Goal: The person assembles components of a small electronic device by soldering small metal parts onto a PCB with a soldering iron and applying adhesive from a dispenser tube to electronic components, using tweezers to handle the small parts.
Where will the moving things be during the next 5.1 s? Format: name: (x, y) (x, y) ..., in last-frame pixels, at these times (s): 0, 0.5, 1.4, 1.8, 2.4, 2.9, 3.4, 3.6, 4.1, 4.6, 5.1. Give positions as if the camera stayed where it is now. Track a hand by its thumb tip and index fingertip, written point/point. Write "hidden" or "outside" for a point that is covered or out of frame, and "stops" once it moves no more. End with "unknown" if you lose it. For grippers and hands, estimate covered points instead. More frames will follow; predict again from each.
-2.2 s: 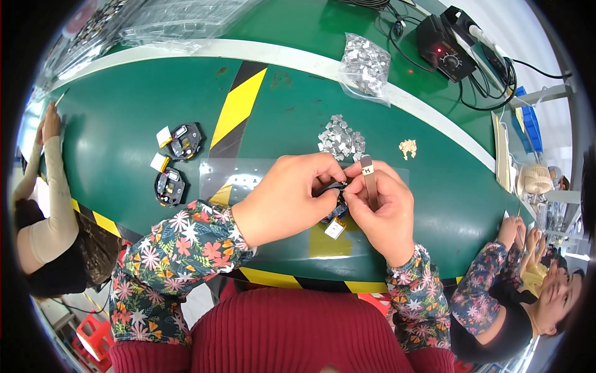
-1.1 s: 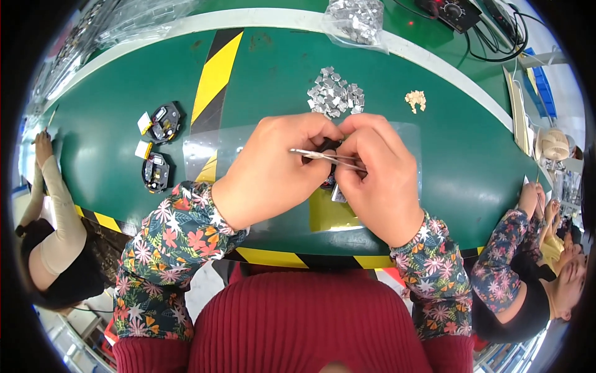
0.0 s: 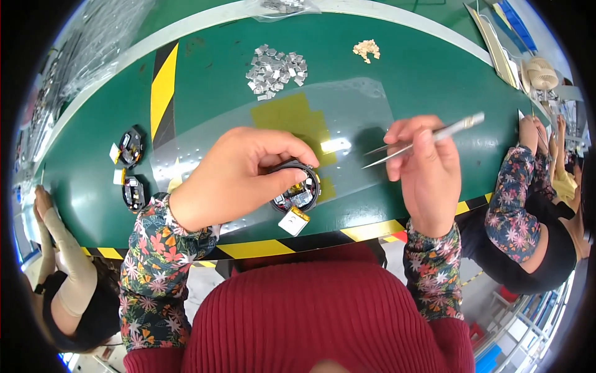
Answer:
metal tweezers: (425, 140) (399, 160) (381, 114) (375, 118) (368, 118) (343, 220) (336, 202) (344, 194) (377, 138) (314, 134) (319, 137)
round black device with attached battery: (295, 187) (298, 188) (305, 177) (305, 181) (302, 184) (297, 180) (299, 173) (306, 169) (366, 146) hidden hidden
round black device with attached battery: (130, 147) (130, 147) (130, 147) (130, 147) (130, 147) (130, 147) (130, 147) (130, 147) (130, 147) (154, 127) (148, 63)
left hand: (299, 177)/(314, 164) (301, 175)/(316, 166) (305, 172)/(327, 152) (301, 177)/(330, 155) (314, 180)/(323, 163) (308, 169)/(320, 156) (308, 165)/(324, 152) (313, 155)/(328, 143) (302, 147)/(301, 95) (174, 129)/(165, 101) (198, 56)/(174, 23)
right hand: (428, 129)/(407, 130) (388, 157)/(380, 148) (383, 107)/(384, 87) (367, 115)/(369, 96) (359, 119)/(361, 97) (346, 181)/(320, 167) (343, 180)/(315, 162) (339, 176)/(322, 155) (397, 145)/(397, 129) (348, 125)/(334, 115) (334, 126)/(321, 121)

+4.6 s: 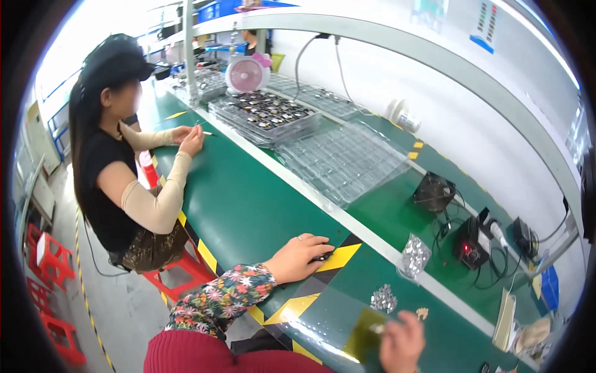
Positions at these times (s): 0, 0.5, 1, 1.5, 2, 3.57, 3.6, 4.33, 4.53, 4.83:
metal tweezers: (382, 328) (377, 332) (409, 327) (375, 319) (369, 314) (430, 325) (433, 327) (403, 338) stops
round black device with attached battery: (320, 256) (366, 245) (394, 320) (369, 309) (367, 313) (372, 320) stops
left hand: (319, 265)/(332, 249) (373, 258)/(383, 238) (387, 338)/(410, 315) (359, 313)/(378, 303) (358, 309)/(374, 304) (376, 318)/(382, 315) (376, 318)/(382, 315) (376, 312)/(383, 314) stops
right hand: (397, 334)/(397, 326) (387, 332)/(385, 326) (393, 331)/(403, 330) (373, 321)/(382, 315) (371, 321)/(382, 309) (423, 322)/(412, 321) (433, 324)/(419, 321) (390, 335)/(393, 325) stops

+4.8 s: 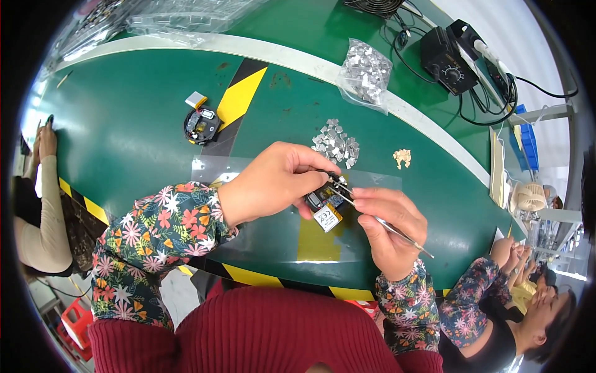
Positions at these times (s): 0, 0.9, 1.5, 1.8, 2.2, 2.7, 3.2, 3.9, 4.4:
metal tweezers: (382, 222) (382, 233) (354, 220) (354, 204) (364, 183) (365, 172) (387, 181) (383, 181) (389, 171)
round black device with attached battery: (325, 192) (328, 195) (282, 189) (286, 193) (293, 198) (290, 201) (320, 215) (319, 217) (315, 208)
left hand: (331, 178)/(344, 178) (330, 179)/(339, 180) (294, 171)/(305, 168) (293, 174)/(303, 173) (295, 183)/(308, 181) (293, 187)/(304, 184) (329, 201)/(336, 203) (328, 202)/(339, 204) (325, 195)/(335, 196)
right hand: (360, 218)/(363, 204) (351, 218)/(358, 208) (334, 212)/(344, 190) (339, 204)/(344, 189) (346, 190)/(343, 179) (341, 189)/(337, 175) (371, 182)/(356, 169) (371, 182)/(354, 168) (391, 167)/(369, 156)

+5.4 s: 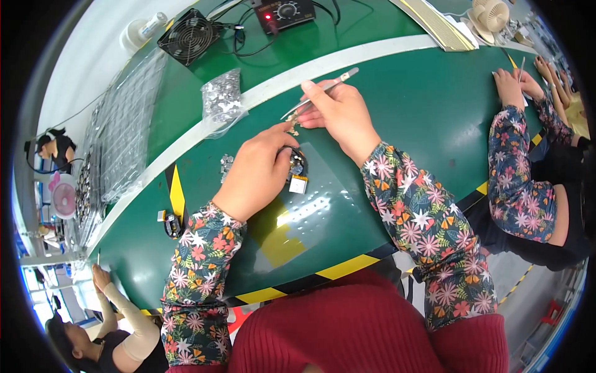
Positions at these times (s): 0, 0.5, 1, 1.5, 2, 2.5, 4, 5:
metal tweezers: (319, 94) (337, 77) (400, 354) (391, 300) (304, 108) (301, 116) (273, 161) (266, 197)
round black device with attached battery: (293, 164) (296, 158) (246, 205) (295, 164) (287, 156) (273, 152) (276, 228) (261, 215)
left hand: (290, 150)/(296, 143) (295, 145)/(299, 140) (242, 185)/(258, 175) (292, 152)/(297, 147) (289, 142)/(296, 145) (265, 138)/(279, 132) (277, 218)/(284, 207) (261, 207)/(264, 197)
right hand: (308, 83)/(308, 101) (331, 62)/(324, 86) outside (462, 325)/(422, 345) (312, 114)/(303, 107) (308, 124)/(300, 116) (276, 170)/(279, 162) (270, 200)/(265, 193)

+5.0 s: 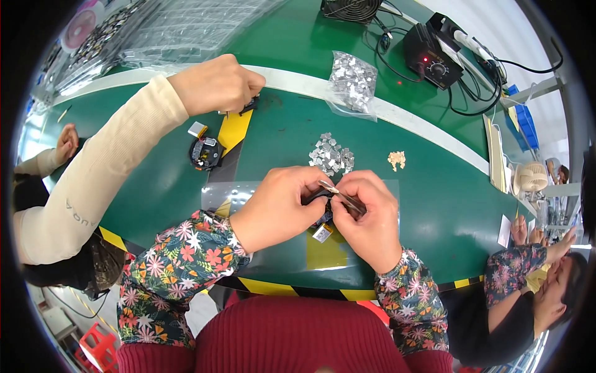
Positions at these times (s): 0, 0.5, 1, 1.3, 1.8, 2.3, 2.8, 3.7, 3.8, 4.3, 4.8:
metal tweezers: (343, 197) (325, 203) (404, 160) (424, 209) (400, 227) (402, 217) (391, 205) (401, 213) (437, 231) (345, 263) (346, 252)
round black device with attached battery: (321, 207) (327, 205) (327, 207) (326, 229) (325, 243) (324, 244) (328, 244) (324, 248) (324, 248) (325, 240) (326, 231)
left hand: (323, 200)/(332, 192) (321, 201)/(333, 188) (325, 194)/(336, 186) (325, 222)/(335, 214) (325, 234)/(338, 228) (327, 237)/(340, 231) (325, 241)/(342, 234) (332, 244)/(342, 236) (332, 245)/(342, 239) (328, 237)/(342, 231) (333, 226)/(346, 220)
right hand: (342, 200)/(349, 194) (342, 202)/(344, 199) (383, 172)/(378, 176) (426, 204)/(407, 204) (388, 225)/(384, 219) (402, 211)/(397, 196) (383, 206)/(383, 187) (382, 212)/(385, 191) (421, 226)/(420, 211) (358, 247)/(347, 232) (349, 239)/(347, 222)

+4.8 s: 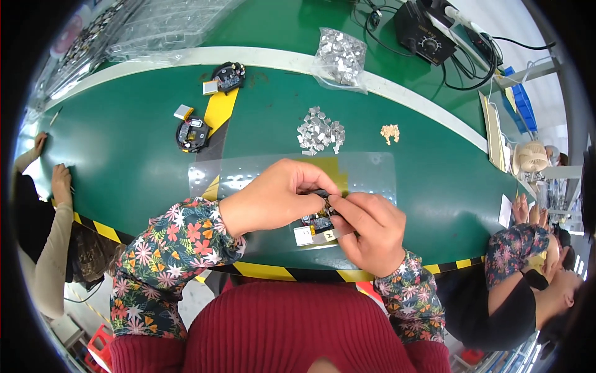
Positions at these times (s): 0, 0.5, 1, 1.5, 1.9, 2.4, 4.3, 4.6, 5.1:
metal tweezers: (341, 232) (382, 208) (458, 185) (447, 183) (444, 184) (442, 185) (425, 183) (425, 213) (370, 349)
round black device with attached battery: (319, 211) (354, 202) (447, 199) (463, 201) (475, 202) (491, 204) hidden hidden hidden
round black device with attached battery: (229, 76) (229, 76) (229, 76) (227, 84) (220, 84) (222, 79) (392, 201) (394, 229) (373, 331)
left hand: (327, 205)/(340, 199) (345, 206)/(353, 188) (225, 103)/(223, 87) (233, 102)/(231, 86) (225, 100)/(224, 84) (219, 93)/(221, 79) (388, 202)/(403, 193) (385, 244)/(394, 233) (359, 336)/(389, 334)
right hand: (344, 218)/(341, 200) (369, 205)/(376, 190) (462, 186)/(463, 179) (448, 183)/(449, 173) (445, 184)/(446, 175) (444, 183)/(445, 174) (404, 206)/(395, 205) (401, 231)/(399, 223) (383, 316)/(394, 317)

